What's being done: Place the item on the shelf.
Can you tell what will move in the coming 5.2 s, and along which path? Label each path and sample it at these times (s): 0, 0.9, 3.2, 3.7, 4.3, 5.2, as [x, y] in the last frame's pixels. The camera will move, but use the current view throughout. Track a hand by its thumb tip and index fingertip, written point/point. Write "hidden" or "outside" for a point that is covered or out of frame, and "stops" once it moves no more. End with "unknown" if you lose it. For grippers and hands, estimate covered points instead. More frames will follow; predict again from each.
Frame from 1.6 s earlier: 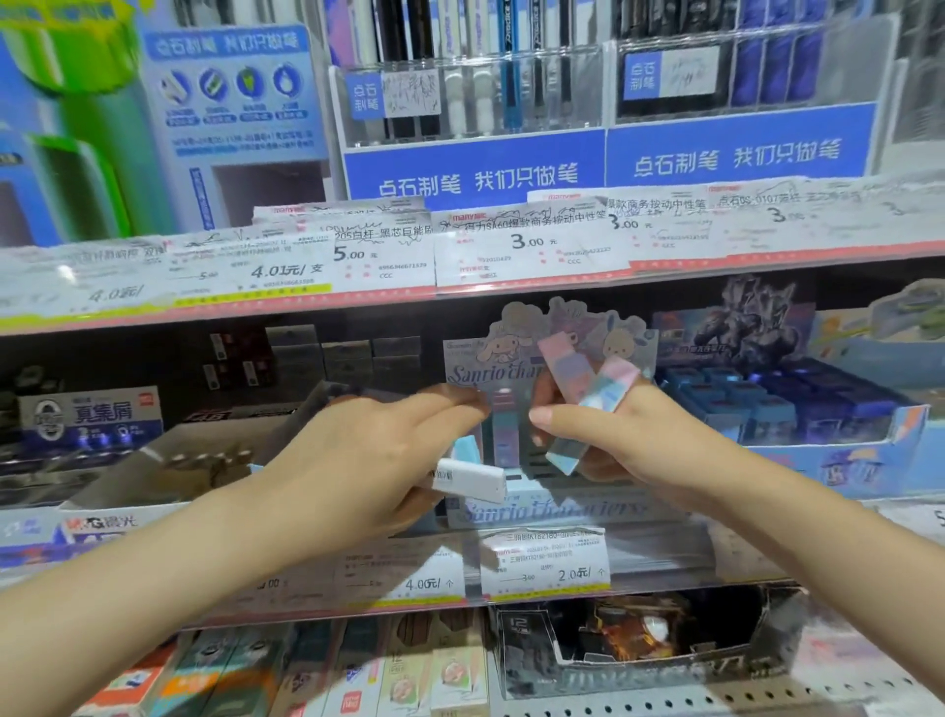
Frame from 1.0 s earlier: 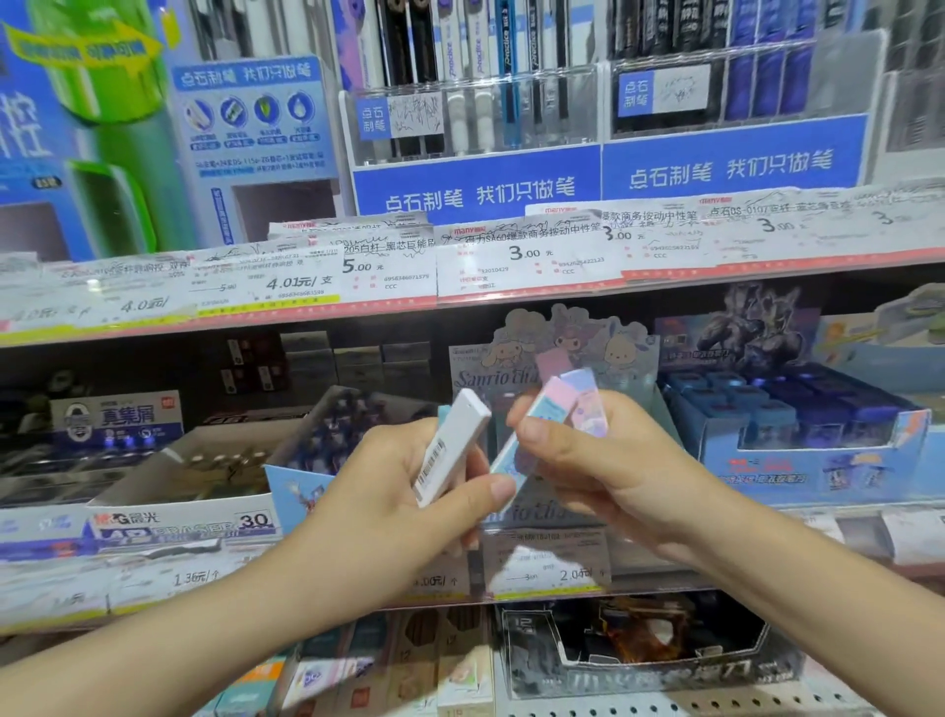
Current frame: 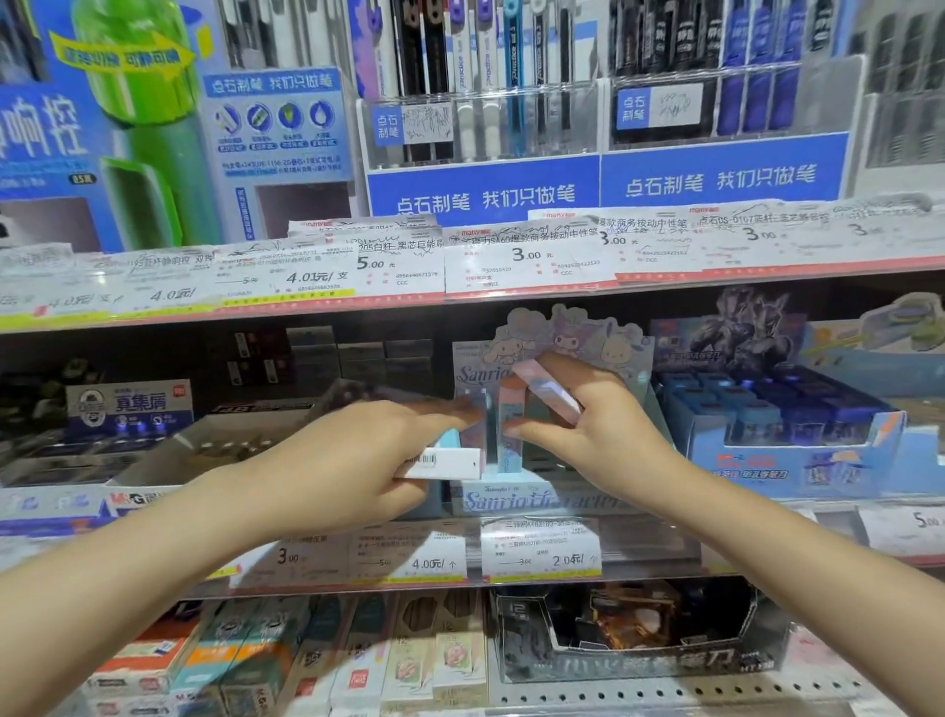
blue eraser with pink tip: [511, 423] [507, 447] hidden hidden hidden hidden
pink eraser: [548, 390] [566, 417] [535, 393] [534, 411] [537, 417] hidden
light blue eraser with pink tip: hidden hidden [559, 375] [552, 386] [562, 383] [551, 419]
pink-tipped blue eraser with white barcode back: [439, 464] [471, 414] [465, 448] [465, 449] [465, 415] [477, 364]
teal-tipped purple eraser with white barcode back: [447, 441] [467, 381] [480, 428] [481, 427] [482, 391] [487, 405]
left hand: [438, 460]/[500, 395] [494, 423]/[473, 443] [468, 452]/[500, 412] [466, 446]/[486, 452] [473, 419]/[464, 444] [521, 387]/[488, 435]
right hand: [500, 418]/[507, 389] [555, 377]/[520, 422] [543, 379]/[525, 382] [566, 399]/[533, 385] [558, 397]/[526, 367] [533, 424]/[507, 362]

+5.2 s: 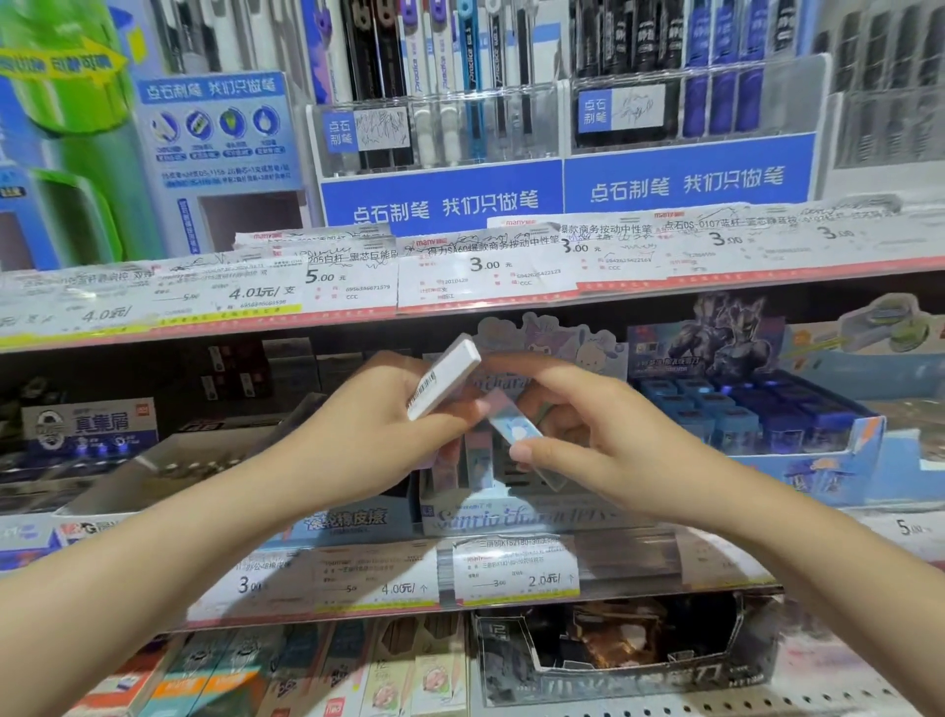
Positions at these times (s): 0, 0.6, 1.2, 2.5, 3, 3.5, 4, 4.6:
light blue eraser with pink tip: [520, 435] [519, 410] [510, 413] [509, 435] hidden hidden hidden hidden
purple eraser with teal tip: hidden hidden hidden hidden [512, 437] [539, 391] [515, 417] [511, 436]
pink-tipped blue eraser with white barcode back: [442, 378] [439, 451] [438, 451] [445, 415] [436, 410] [439, 394] [454, 463] [455, 449]
teal-tipped purple eraser with white barcode back: [456, 420] [460, 429] [462, 429] [463, 387] hidden hidden hidden hidden
left hand: [488, 401]/[453, 454] [439, 462]/[422, 480] [439, 464]/[429, 473] [460, 422]/[408, 458] [513, 471]/[494, 498] [478, 405]/[475, 444] [440, 452]/[499, 440] [433, 447]/[510, 446]
right hand: [501, 440]/[473, 376] [499, 407]/[513, 371] [516, 400]/[502, 381] [524, 414]/[488, 389] [524, 401]/[514, 400] [527, 398]/[552, 339] [505, 419]/[513, 375] [520, 394]/[502, 410]

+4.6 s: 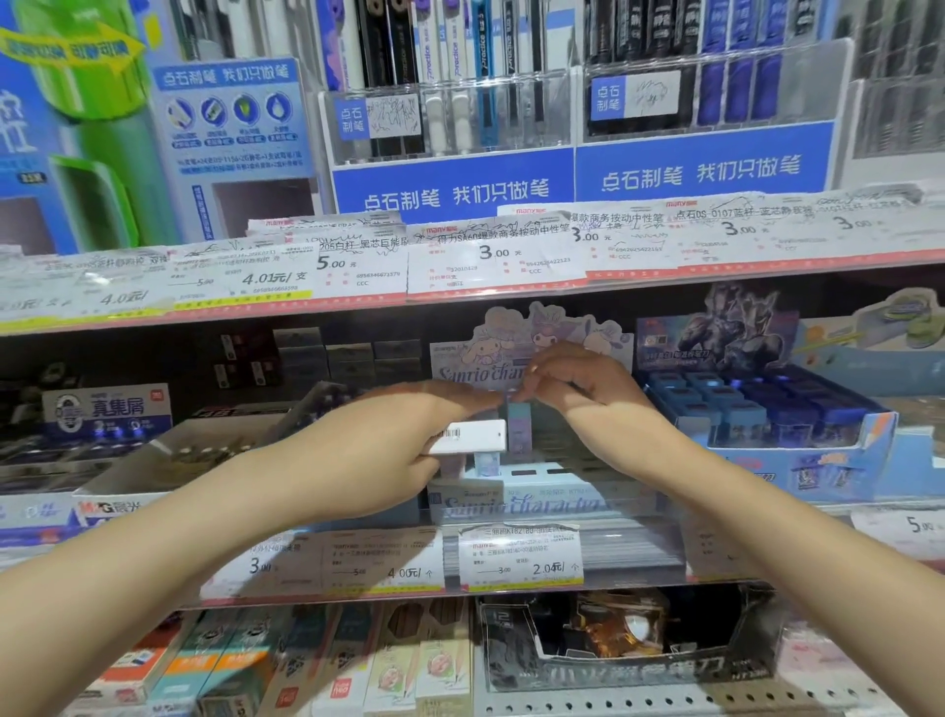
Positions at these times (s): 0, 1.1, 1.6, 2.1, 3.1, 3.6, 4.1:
pink-tipped blue eraser with white barcode back: [462, 438] [510, 433] [512, 422] [527, 415] hidden hidden hidden
teal-tipped purple eraser with white barcode back: hidden [433, 431] [461, 416] [455, 439] [453, 439] [500, 414] [526, 448]
left hand: [440, 435]/[517, 435] [519, 451]/[534, 470] [520, 436]/[527, 457] [452, 452]/[482, 429] [446, 450]/[470, 477] [466, 417]/[462, 409] [502, 451]/[510, 425]
right hand: [528, 384]/[509, 401] [523, 403]/[528, 372] [499, 420]/[502, 348] [518, 405]/[526, 371] [460, 411]/[467, 410] [534, 420]/[535, 403] [526, 462]/[495, 410]

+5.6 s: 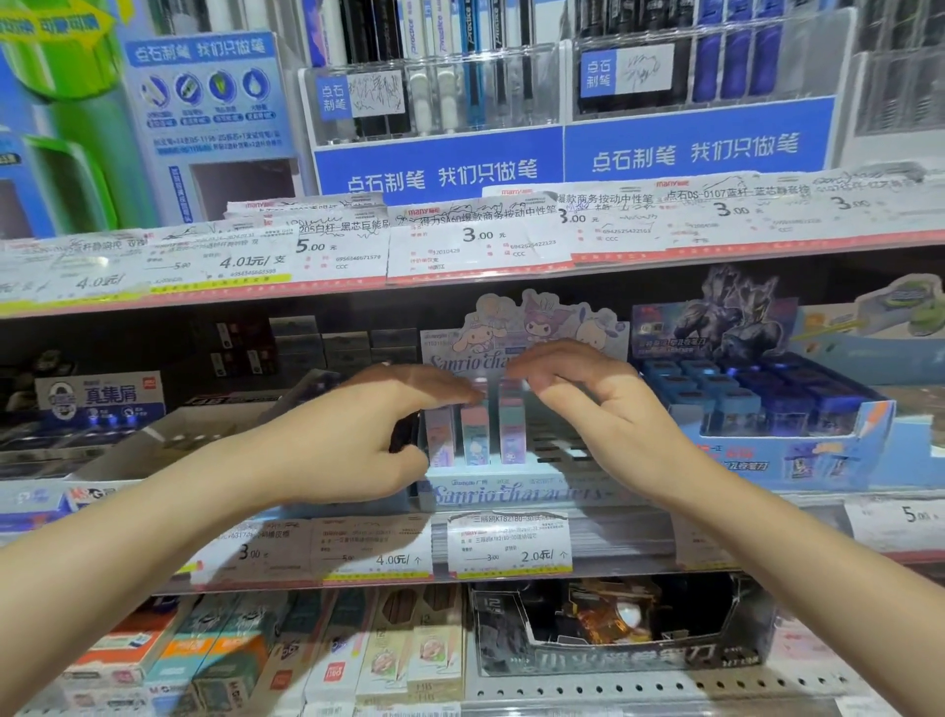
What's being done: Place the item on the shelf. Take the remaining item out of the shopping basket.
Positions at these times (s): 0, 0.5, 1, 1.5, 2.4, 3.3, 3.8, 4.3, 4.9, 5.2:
left hand: [423, 443]/[491, 388] [572, 481]/[548, 502] outside outside outside outside outside outside outside outside
right hand: [524, 379]/[497, 384] [644, 452]/[659, 467] outside outside outside outside outside outside outside outside

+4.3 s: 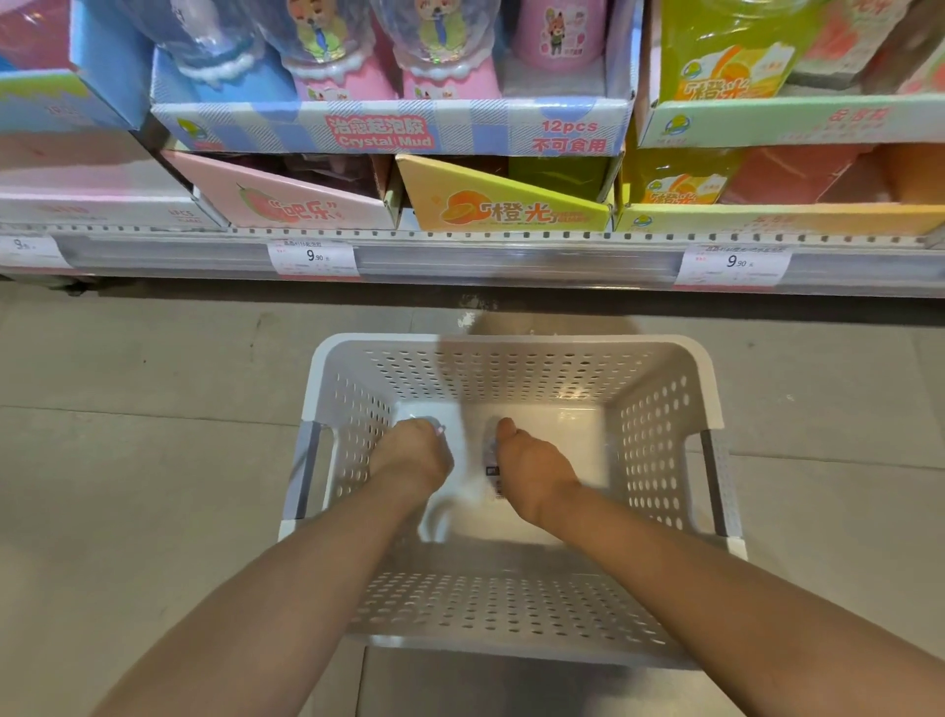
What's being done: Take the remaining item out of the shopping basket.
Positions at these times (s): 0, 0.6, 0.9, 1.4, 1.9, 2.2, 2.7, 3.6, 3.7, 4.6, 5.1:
bunch of pink and purple erasers: [436, 429] [429, 384] hidden hidden hidden hidden hidden [382, 404] [383, 407] hidden hidden
bunch of blue pastel erasers: hidden [532, 382] hidden hidden hidden hidden hidden [569, 406] [557, 416] hidden hidden
right hand: [520, 472]/[505, 429] [528, 389]/[527, 372] unknown

